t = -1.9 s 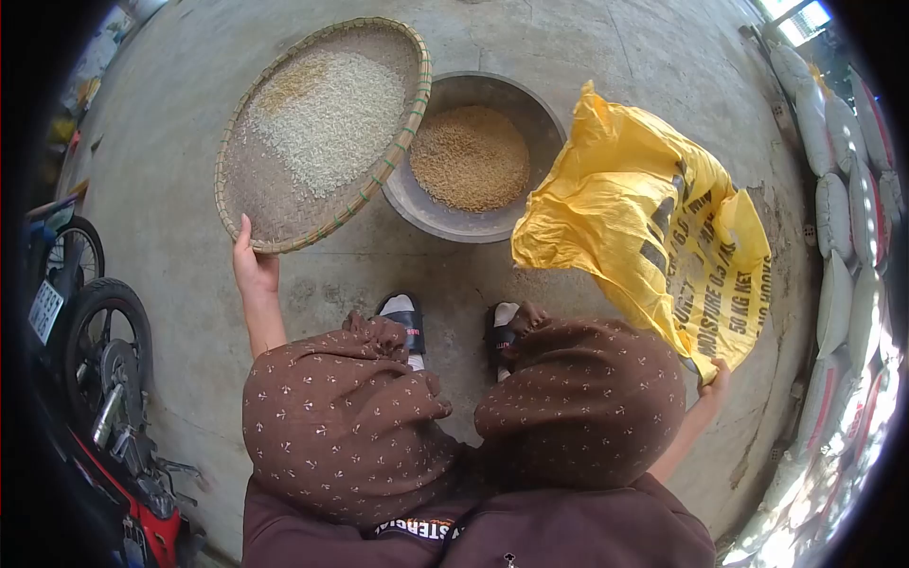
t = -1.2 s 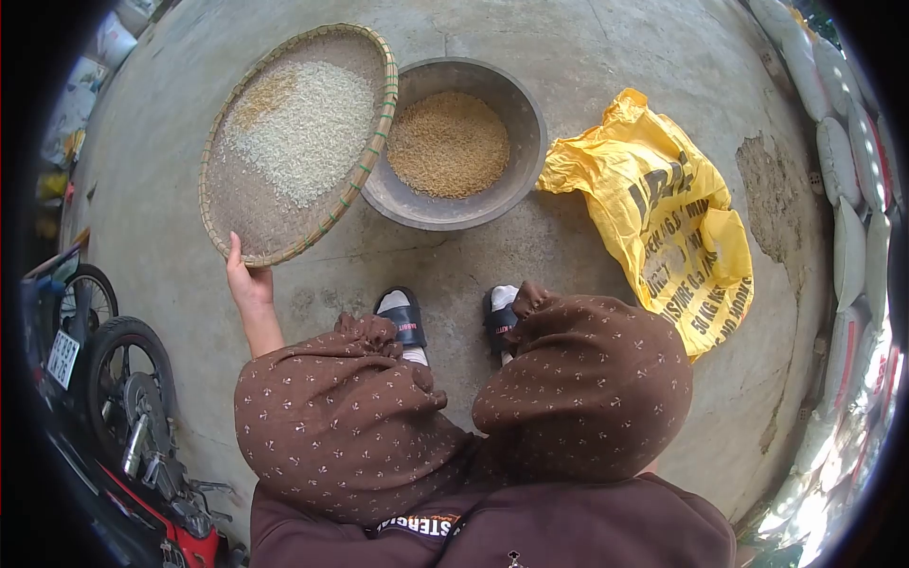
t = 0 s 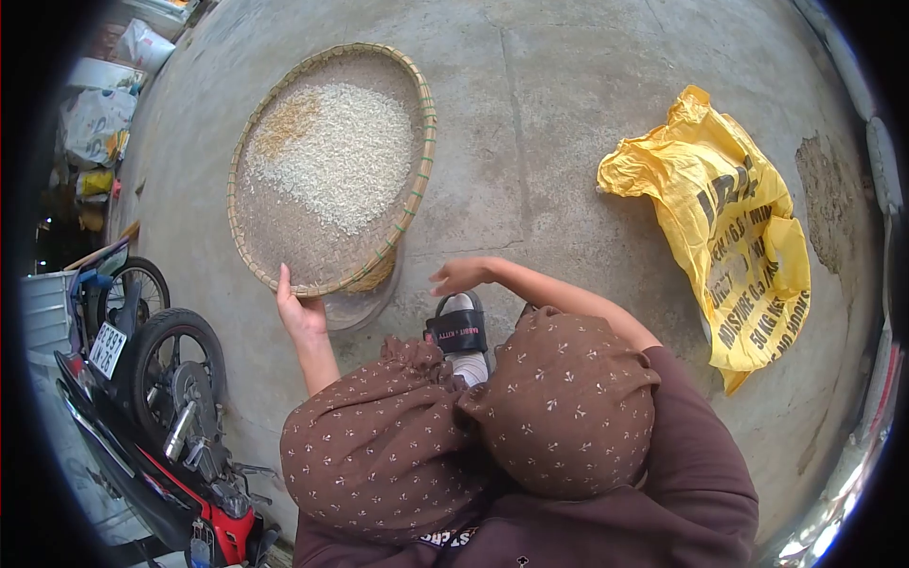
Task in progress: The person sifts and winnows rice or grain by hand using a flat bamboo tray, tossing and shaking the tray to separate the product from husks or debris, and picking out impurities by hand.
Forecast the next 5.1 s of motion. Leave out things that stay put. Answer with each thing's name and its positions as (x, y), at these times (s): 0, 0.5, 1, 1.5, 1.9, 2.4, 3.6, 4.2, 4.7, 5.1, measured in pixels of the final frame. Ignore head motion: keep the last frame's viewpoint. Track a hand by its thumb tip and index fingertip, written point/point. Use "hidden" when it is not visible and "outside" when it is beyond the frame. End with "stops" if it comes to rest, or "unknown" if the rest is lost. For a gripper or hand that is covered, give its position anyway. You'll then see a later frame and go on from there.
round woven bamboo tray: (332, 169) (401, 156) (437, 176) (495, 217) (412, 156) (400, 162) (428, 153) (511, 146) (562, 185) (551, 181)
yellow printed sack: (721, 227) (722, 215) (714, 204) (649, 166) (618, 181) (578, 195) (580, 203) (595, 239) (532, 222) (526, 222)
left hand: (282, 267)/(284, 255) (339, 238)/(340, 227) (383, 251)/(379, 237) (411, 277)/(408, 263) (332, 253)/(338, 240) (329, 257)/(340, 243) (371, 224)/(361, 213) (420, 198)/(414, 189) (426, 228)/(447, 205) (427, 225)/(448, 197)
right hand: (432, 293)/(431, 273) (687, 243)/(733, 218) (688, 232)/(704, 205) (614, 222)/(621, 198) (490, 272)/(482, 258) (652, 216)/(654, 214) (637, 224)/(638, 216) (634, 224)/(635, 217) stops

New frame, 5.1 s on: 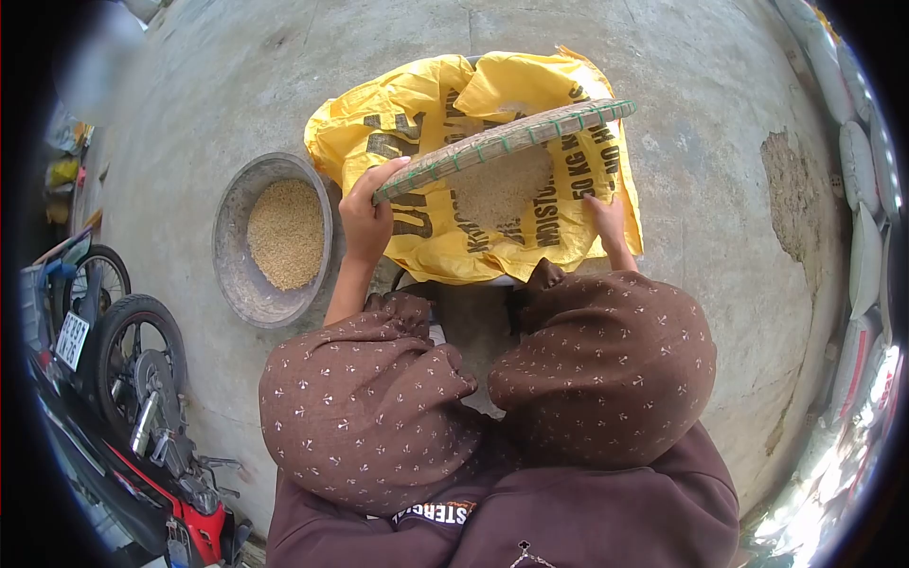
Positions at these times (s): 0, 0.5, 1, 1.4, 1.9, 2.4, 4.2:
round woven bamboo tray: (503, 145) (515, 164) (482, 202) (475, 191) (496, 139) (508, 135) (635, 127)
yellow printed sack: (476, 182) (464, 129) (465, 163) stops
left hand: (380, 188)/(401, 159) (383, 190)/(410, 162) (407, 216)/(425, 198) (386, 205)/(403, 190) (367, 215)/(348, 183) (301, 258)/(278, 253) (484, 163)/(483, 176)
right hand: (586, 197)/(586, 192) (584, 194)/(586, 188) (596, 193)/(613, 175) (602, 188)/(601, 163) (616, 174)/(609, 153) (624, 167)/(616, 144) (674, 186)/(660, 188)

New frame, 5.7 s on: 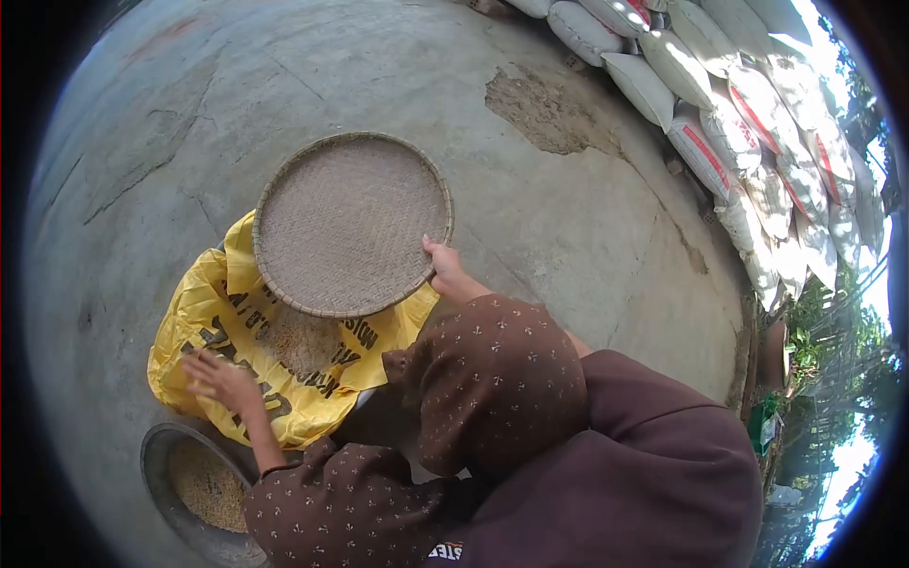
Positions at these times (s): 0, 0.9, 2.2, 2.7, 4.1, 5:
round woven bamboo tray: (354, 224) (364, 216) (362, 216) (334, 220) (228, 379) (234, 409)
left hand: (225, 371)/(194, 348) (297, 333)/(285, 315) (302, 321)/(293, 294) (247, 352)/(225, 339) (218, 465)/(227, 459) (226, 486)/(210, 499)
right hand: (422, 237)/(417, 239) (434, 233)/(431, 234) (437, 233)/(427, 236) (409, 230)/(400, 235) (333, 333)/(326, 307) (291, 316)/(282, 284)

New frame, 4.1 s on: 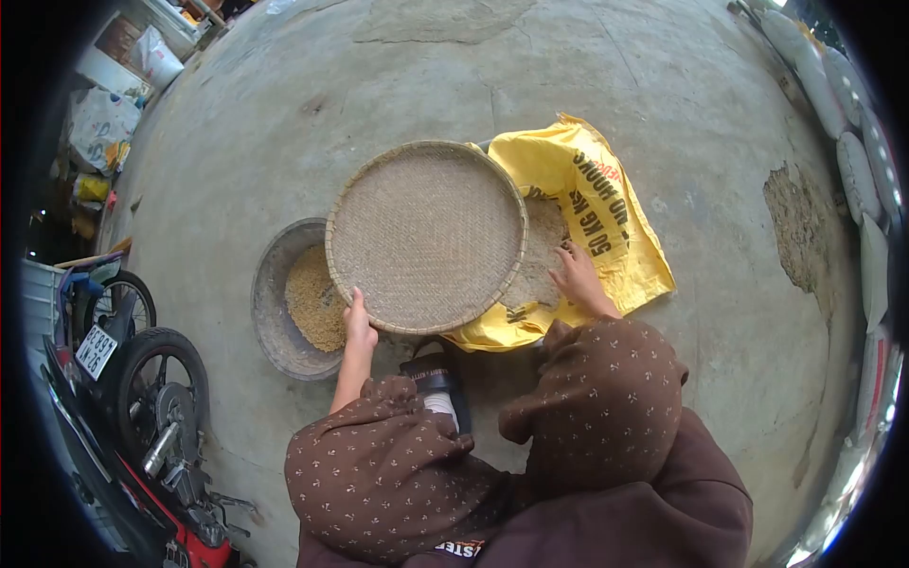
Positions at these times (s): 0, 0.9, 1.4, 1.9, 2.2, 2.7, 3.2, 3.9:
round woven bamboo tray: (426, 237) (406, 261) (426, 257) (425, 256) (422, 257) (424, 258) (492, 239) (510, 248)
left hand: (355, 288)/(364, 289) (341, 306)/(316, 303) (352, 299)/(331, 291) (357, 304)/(332, 289) (360, 305)/(335, 289) (359, 303)/(339, 292) (398, 272)/(393, 261) (422, 286)/(415, 282)
right hand: (548, 275)/(557, 252) (521, 235)/(533, 206) (539, 210)/(546, 216) (436, 223)/(440, 224) (471, 210)/(468, 211) (479, 231)/(479, 230) (596, 205)/(590, 195) (609, 230)/(617, 213)

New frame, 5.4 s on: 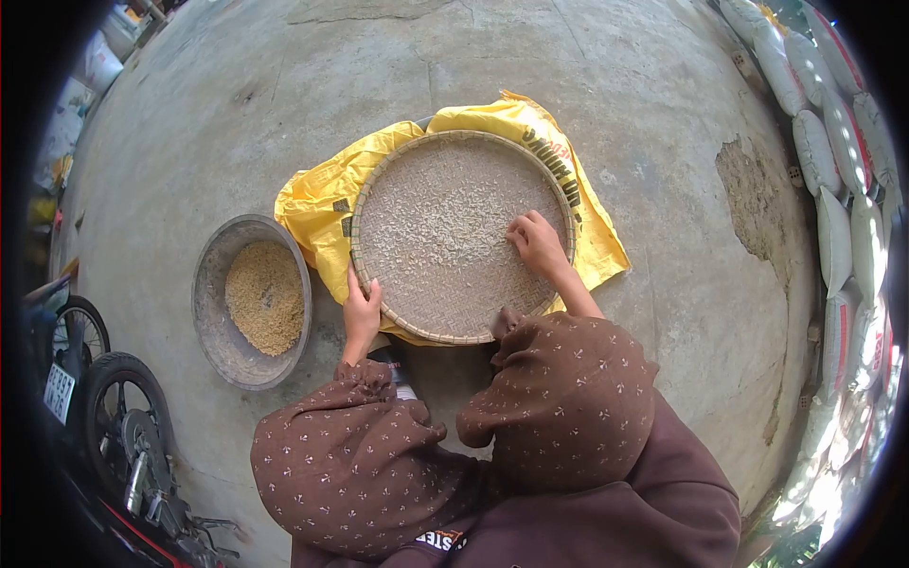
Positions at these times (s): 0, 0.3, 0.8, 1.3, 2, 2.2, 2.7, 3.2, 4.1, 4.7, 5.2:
right hand: (512, 236)/(514, 232) (510, 235)/(512, 231) (531, 203)/(526, 205) (513, 220)/(522, 231) (539, 210)/(538, 219) (544, 211)/(542, 219) (510, 227)/(513, 225) (504, 224)/(509, 225) (523, 216)/(525, 220) (540, 202)/(536, 209) (522, 213)/(521, 222)

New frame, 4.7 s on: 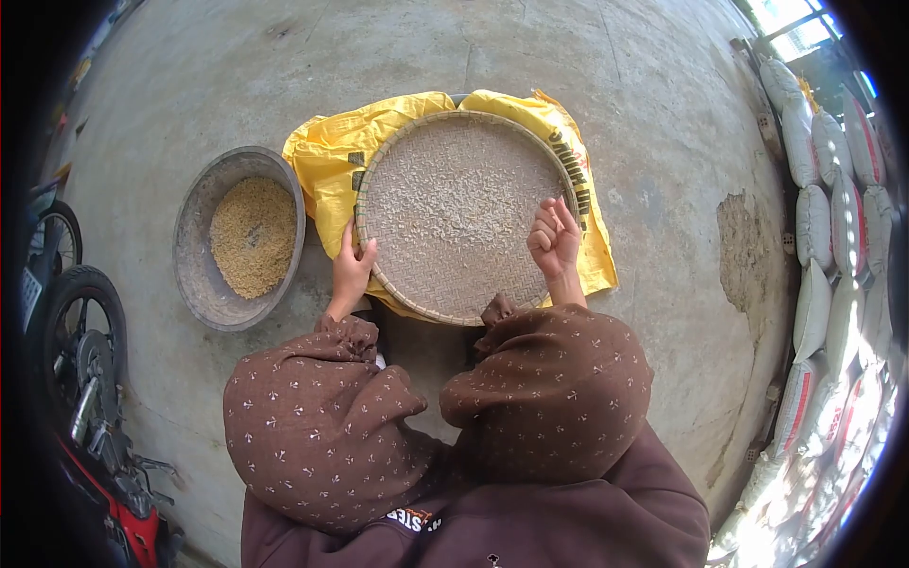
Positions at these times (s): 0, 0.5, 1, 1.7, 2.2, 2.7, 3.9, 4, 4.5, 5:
right hand: (557, 201)/(553, 206) (535, 208)/(531, 217) (520, 216)/(528, 219) (518, 221)/(525, 217) (553, 209)/(546, 218) (526, 213)/(521, 218) (559, 205)/(556, 213) (542, 200)/(532, 203) (516, 202)/(523, 201) (561, 208)/(563, 213)

